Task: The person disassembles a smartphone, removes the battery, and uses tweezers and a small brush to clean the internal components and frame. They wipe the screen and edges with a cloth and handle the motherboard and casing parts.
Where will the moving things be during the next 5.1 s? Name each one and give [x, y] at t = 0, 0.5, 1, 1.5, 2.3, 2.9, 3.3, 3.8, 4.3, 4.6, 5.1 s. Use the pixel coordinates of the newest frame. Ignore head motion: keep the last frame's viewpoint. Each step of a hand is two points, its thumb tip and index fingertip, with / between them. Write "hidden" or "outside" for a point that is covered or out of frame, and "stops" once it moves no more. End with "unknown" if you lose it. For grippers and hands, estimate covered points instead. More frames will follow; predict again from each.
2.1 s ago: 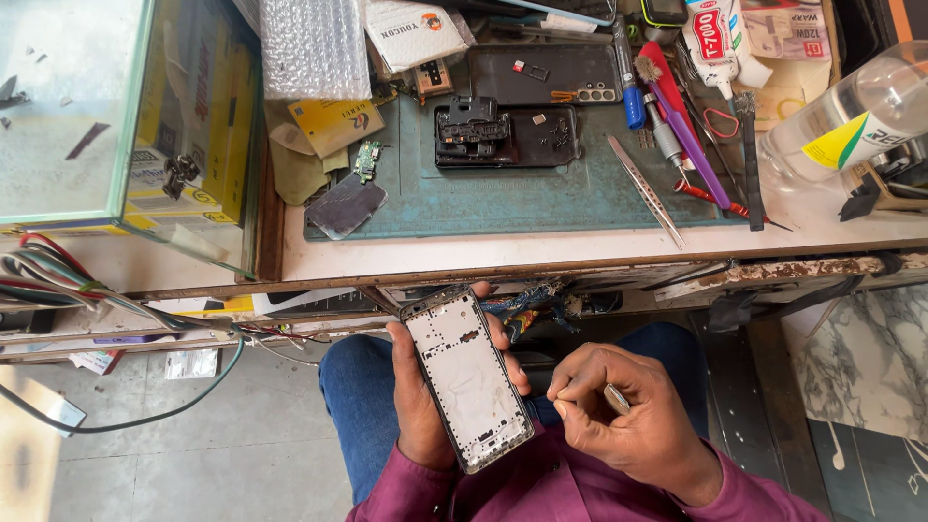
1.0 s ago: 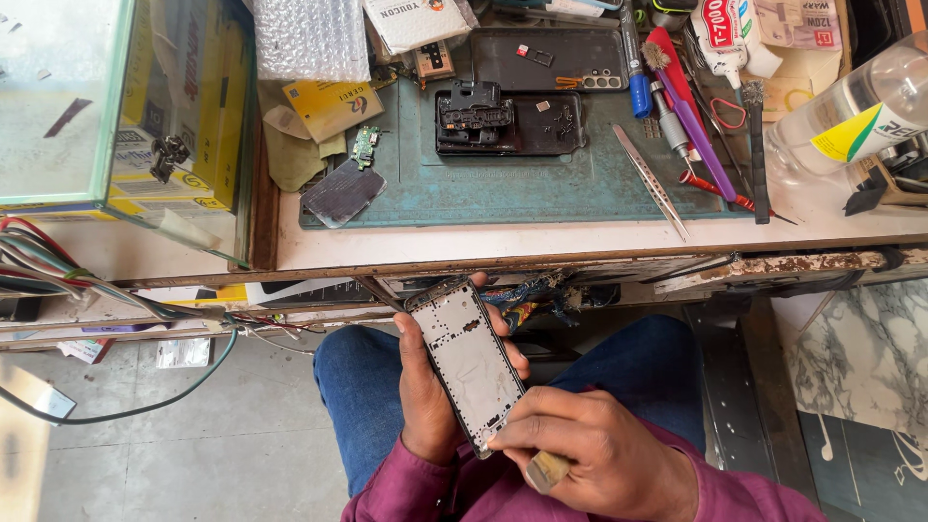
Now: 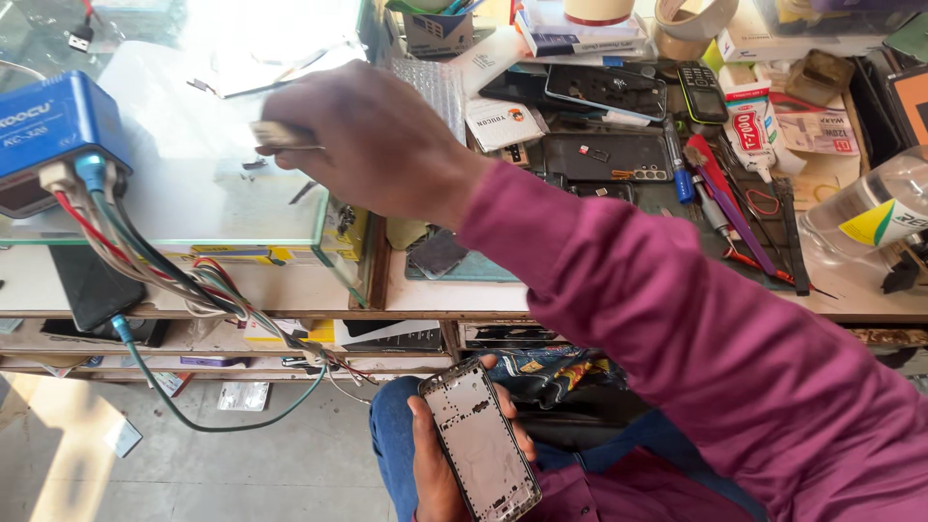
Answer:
opened smartphone chassis: [480, 444] [475, 443] [494, 422] [489, 424] [551, 407] [551, 424] [542, 456] [545, 461] [549, 460] stops
worn white and tan scraper tool: [290, 136] [429, 127] [689, 264] [753, 255] [729, 255] stops
left hand: [406, 398]/[489, 358] [402, 397]/[486, 357] [423, 373]/[508, 345] [421, 377]/[501, 349] [566, 407]/[533, 352] [595, 455]/[534, 353] [531, 415]/[527, 382] [540, 421]/[538, 396] [548, 422]/[540, 413] [558, 432]/[545, 416] [560, 424]/[556, 415]
right hand: [272, 155]/[280, 136] [423, 148]/[430, 120] [681, 285]/[664, 239] [725, 260]/[734, 226] [640, 376]/[626, 371] [581, 437]/[565, 419] [586, 428]/[571, 414] [594, 424]/[576, 415] [594, 429]/[575, 414] [604, 418]/[584, 410] [602, 418]/[582, 409]

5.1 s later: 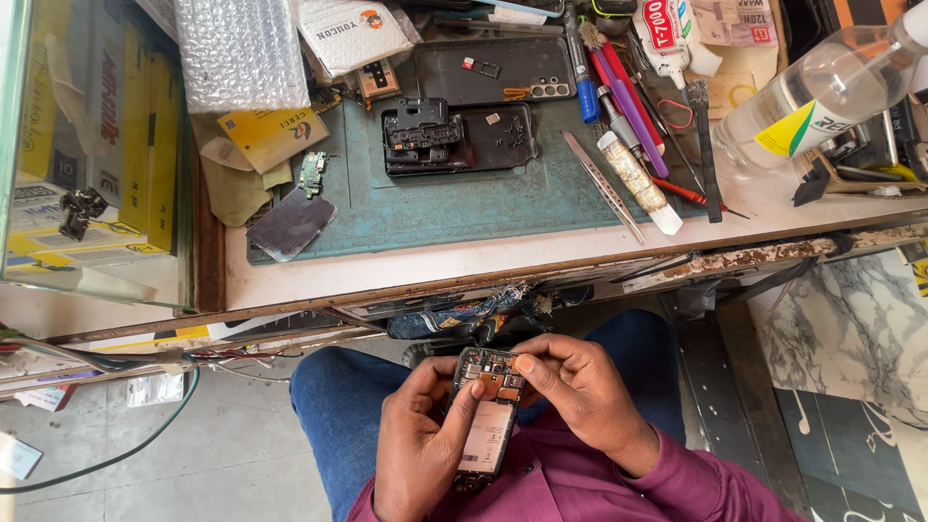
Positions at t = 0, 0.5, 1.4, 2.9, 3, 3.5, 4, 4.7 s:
opened smartphone chassis: [481, 418] [481, 419] [475, 407] [476, 389] stops
left hand: [480, 383]/[477, 372] [474, 377]/[474, 370] [462, 359]/[467, 357] [490, 393]/[447, 329] [494, 393]/[446, 329] [491, 382]/[438, 330] [491, 381]/[441, 336] [502, 390]/[456, 345]
right hand: [525, 366]/[506, 358] [514, 375]/[497, 355] [515, 371]/[497, 341] [524, 379]/[507, 315] [521, 382]/[505, 316] [515, 394]/[499, 322] [519, 375]/[495, 334] [522, 374]/[504, 356]

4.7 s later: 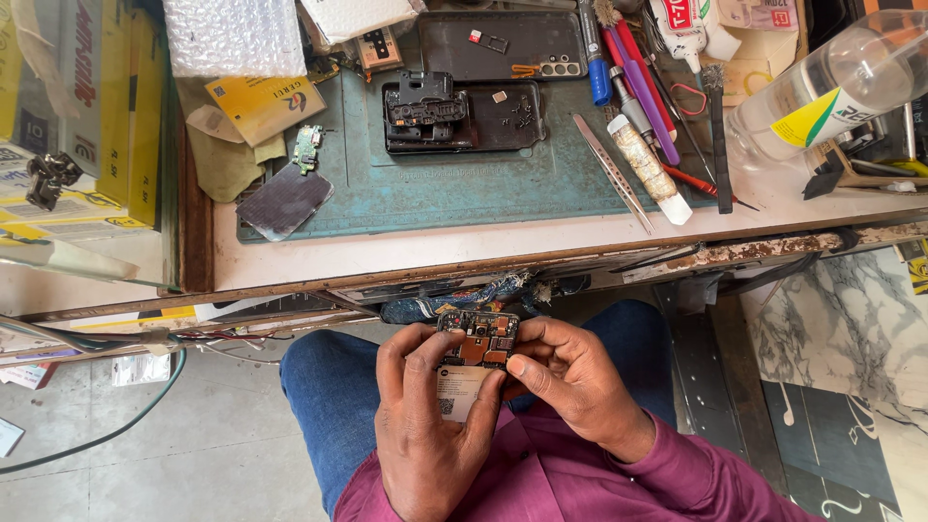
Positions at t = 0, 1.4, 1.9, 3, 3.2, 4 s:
left hand: [498, 378]/[453, 332] [497, 380]/[451, 333] [495, 383]/[453, 339] [505, 386]/[472, 354] [504, 387]/[472, 355] [491, 387]/[438, 329]
right hand: [518, 362]/[499, 343] [508, 362]/[494, 344] [514, 367]/[493, 340] [514, 372]/[502, 351] [514, 372]/[501, 353] [495, 365]/[483, 351]

